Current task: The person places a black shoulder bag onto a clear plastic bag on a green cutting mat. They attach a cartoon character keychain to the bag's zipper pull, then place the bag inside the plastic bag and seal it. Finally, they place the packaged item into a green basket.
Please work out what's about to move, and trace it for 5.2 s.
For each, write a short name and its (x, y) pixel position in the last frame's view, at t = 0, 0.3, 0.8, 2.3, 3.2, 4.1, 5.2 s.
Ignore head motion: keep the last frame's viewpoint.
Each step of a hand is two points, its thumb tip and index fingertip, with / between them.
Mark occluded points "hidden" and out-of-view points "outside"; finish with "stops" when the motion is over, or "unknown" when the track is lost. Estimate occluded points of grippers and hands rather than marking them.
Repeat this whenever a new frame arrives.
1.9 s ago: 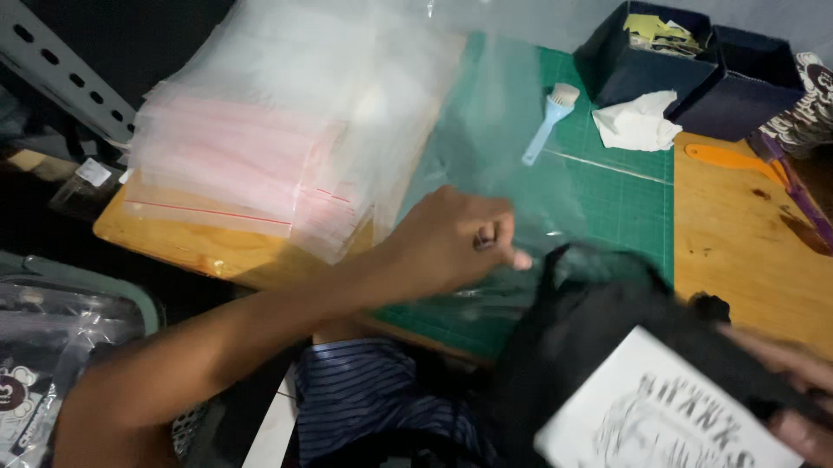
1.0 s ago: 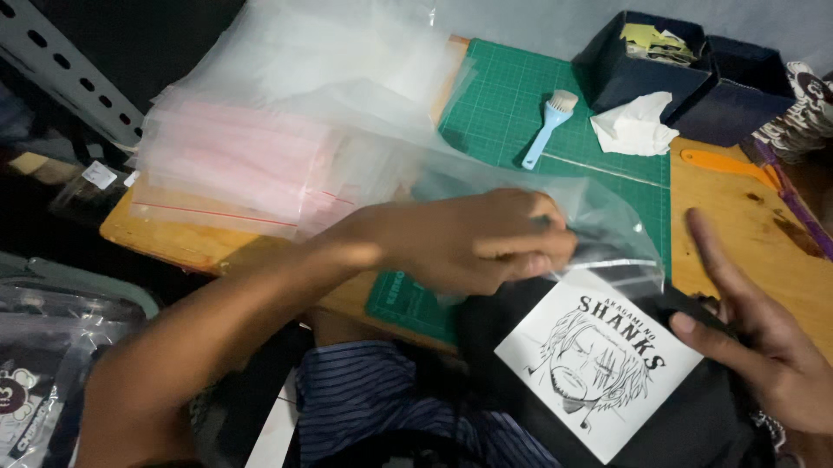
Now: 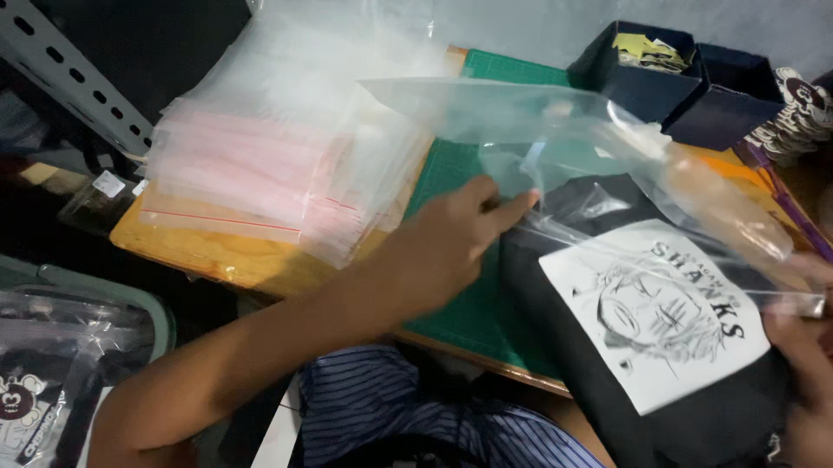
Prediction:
black shoulder bag with Shanks print and skull tag: (651, 325) (634, 293) (576, 292) (524, 224) (510, 196) (485, 182) (489, 140)
clear zip plastic bag: (599, 182) (587, 168) (549, 163) (527, 182) (525, 173) (502, 189) (530, 147)
left hand: (466, 236)/(533, 194) (499, 283)/(550, 240) (527, 249)/(461, 199) (542, 334)/(539, 267) (524, 254)/(560, 240) (494, 312)/(500, 281) (482, 240)/(480, 235)
right hand: (769, 305)/(790, 251) (741, 283)/(744, 247) (683, 283)/(687, 256) (576, 263)/(594, 261) (566, 254)/(561, 240) (471, 284)/(468, 209) (643, 60)/(649, 51)

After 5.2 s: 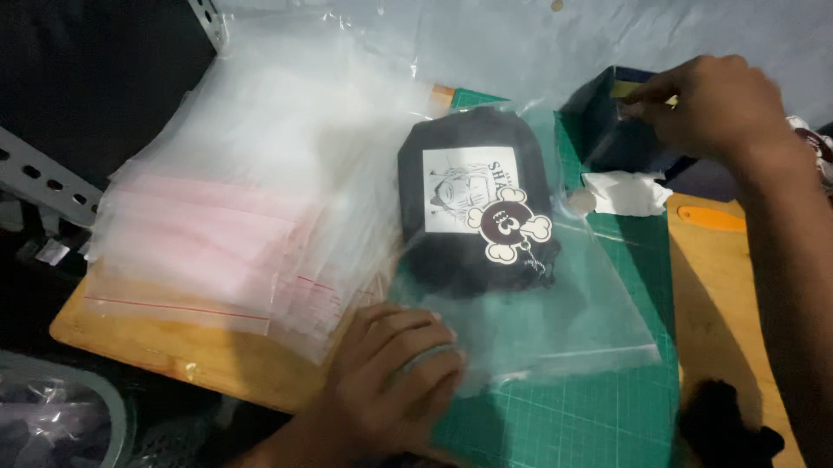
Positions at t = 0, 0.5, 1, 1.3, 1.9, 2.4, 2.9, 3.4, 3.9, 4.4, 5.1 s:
clear zip plastic bag: (514, 254) (516, 251) (481, 255) (462, 264) (483, 271) (488, 247) (497, 256) (493, 250) (493, 253) (493, 255) (501, 262)
NAWRI label sticker: hidden (680, 68) (530, 357) (492, 296) (482, 213) (481, 215) (480, 217) stops
left hand: (460, 369)/(458, 361) (460, 369)/(459, 359) (465, 337)/(455, 330) (461, 349)/(453, 351) (507, 433)/(439, 362) (550, 351)/(577, 277) (608, 395)/(623, 303) (606, 378)/(585, 340) (594, 337)/(584, 341) (572, 340)/(577, 341) (492, 362)/(509, 381)
right hand: (635, 109)/(641, 97) (726, 66)/(739, 73) (548, 404)/(562, 402) (517, 340)/(540, 359) (495, 336)/(495, 288) (637, 362)/(616, 312) (643, 360)/(632, 334) (638, 358)/(639, 339) (632, 342)/(637, 334) (627, 335)/(630, 338) (620, 339)/(628, 345)

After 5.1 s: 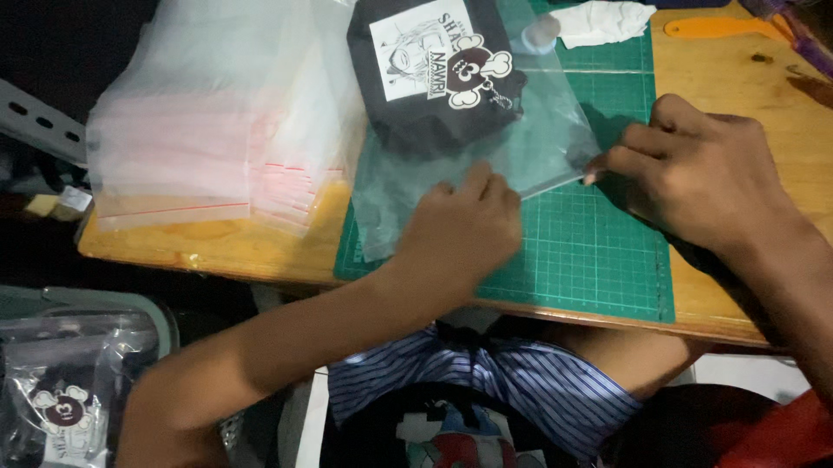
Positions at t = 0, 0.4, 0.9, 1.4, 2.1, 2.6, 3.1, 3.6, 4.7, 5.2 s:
black shoulder bag with Shanks print and skull tag: (436, 68) (437, 68) (437, 67) (439, 71) (439, 71) (439, 73) (432, 78) (434, 78) (437, 79) (438, 85)
clear zip plastic bag: (462, 104) (463, 102) (453, 93) (463, 101) (459, 95) (461, 104) (451, 120) (455, 119) (460, 120) (461, 126)
NAWRI label sticker: (437, 75) (443, 75) (445, 78) (449, 84) (448, 84) (447, 88) (434, 92) (437, 91) (439, 93) (440, 102)
left hand: (467, 204)/(486, 218) (393, 242)/(408, 241) (402, 227)/(405, 243) (441, 226)/(452, 235) (466, 204)/(462, 221) (458, 233)/(426, 242) (479, 205)/(482, 236) (491, 206)/(499, 220) (465, 224)/(468, 229) (391, 262)/(380, 270)
right hand: (603, 166)/(611, 167) (627, 157)/(616, 158) (530, 207)/(525, 176) (539, 202)/(554, 200) (571, 186)/(580, 178) (574, 183)/(591, 183) (548, 207)/(550, 199) (539, 206)/(551, 200) (545, 209)/(547, 201) (557, 212)/(569, 210)

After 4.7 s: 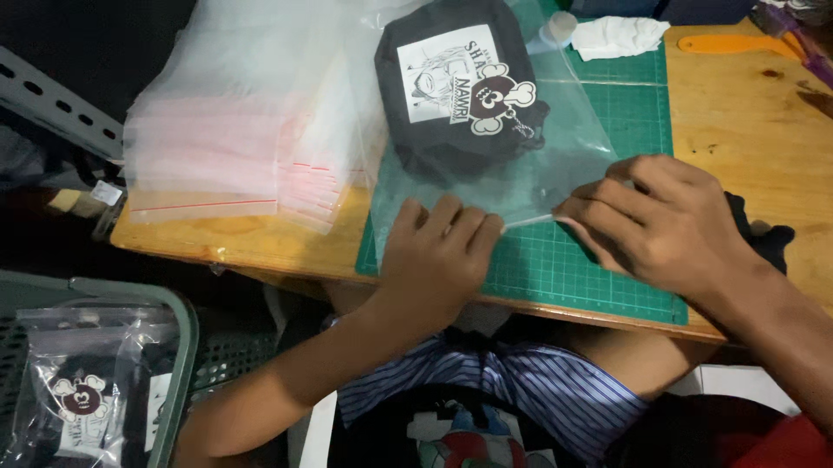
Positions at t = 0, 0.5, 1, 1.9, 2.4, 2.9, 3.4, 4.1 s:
black shoulder bag with Shanks print and skull tag: (458, 86) (458, 92) (452, 120) (463, 143) (471, 145) (469, 146) (484, 157) (462, 191)
clear zip plastic bag: (482, 124) (482, 129) (479, 157) (488, 185) (491, 186) (495, 194) (500, 209) (467, 197)
NAWRI label sticker: (459, 99) (459, 108) (454, 139) (470, 161) (472, 167) (471, 168) (482, 185) (452, 225)
left hand: (484, 222)/(486, 227) (412, 256)/(401, 263) (455, 313)/(437, 288) (443, 345)/(445, 254) (450, 321)/(472, 289) (465, 326)/(483, 297) (467, 338)/(485, 312) (384, 273)/(360, 254)
right hand: (559, 210)/(562, 202) (571, 213)/(582, 211) (572, 268)/(578, 256) (585, 285)/(586, 276) (577, 310)/(540, 263) (577, 340)/(538, 287) (580, 371)/(540, 301) (554, 239)/(605, 189)

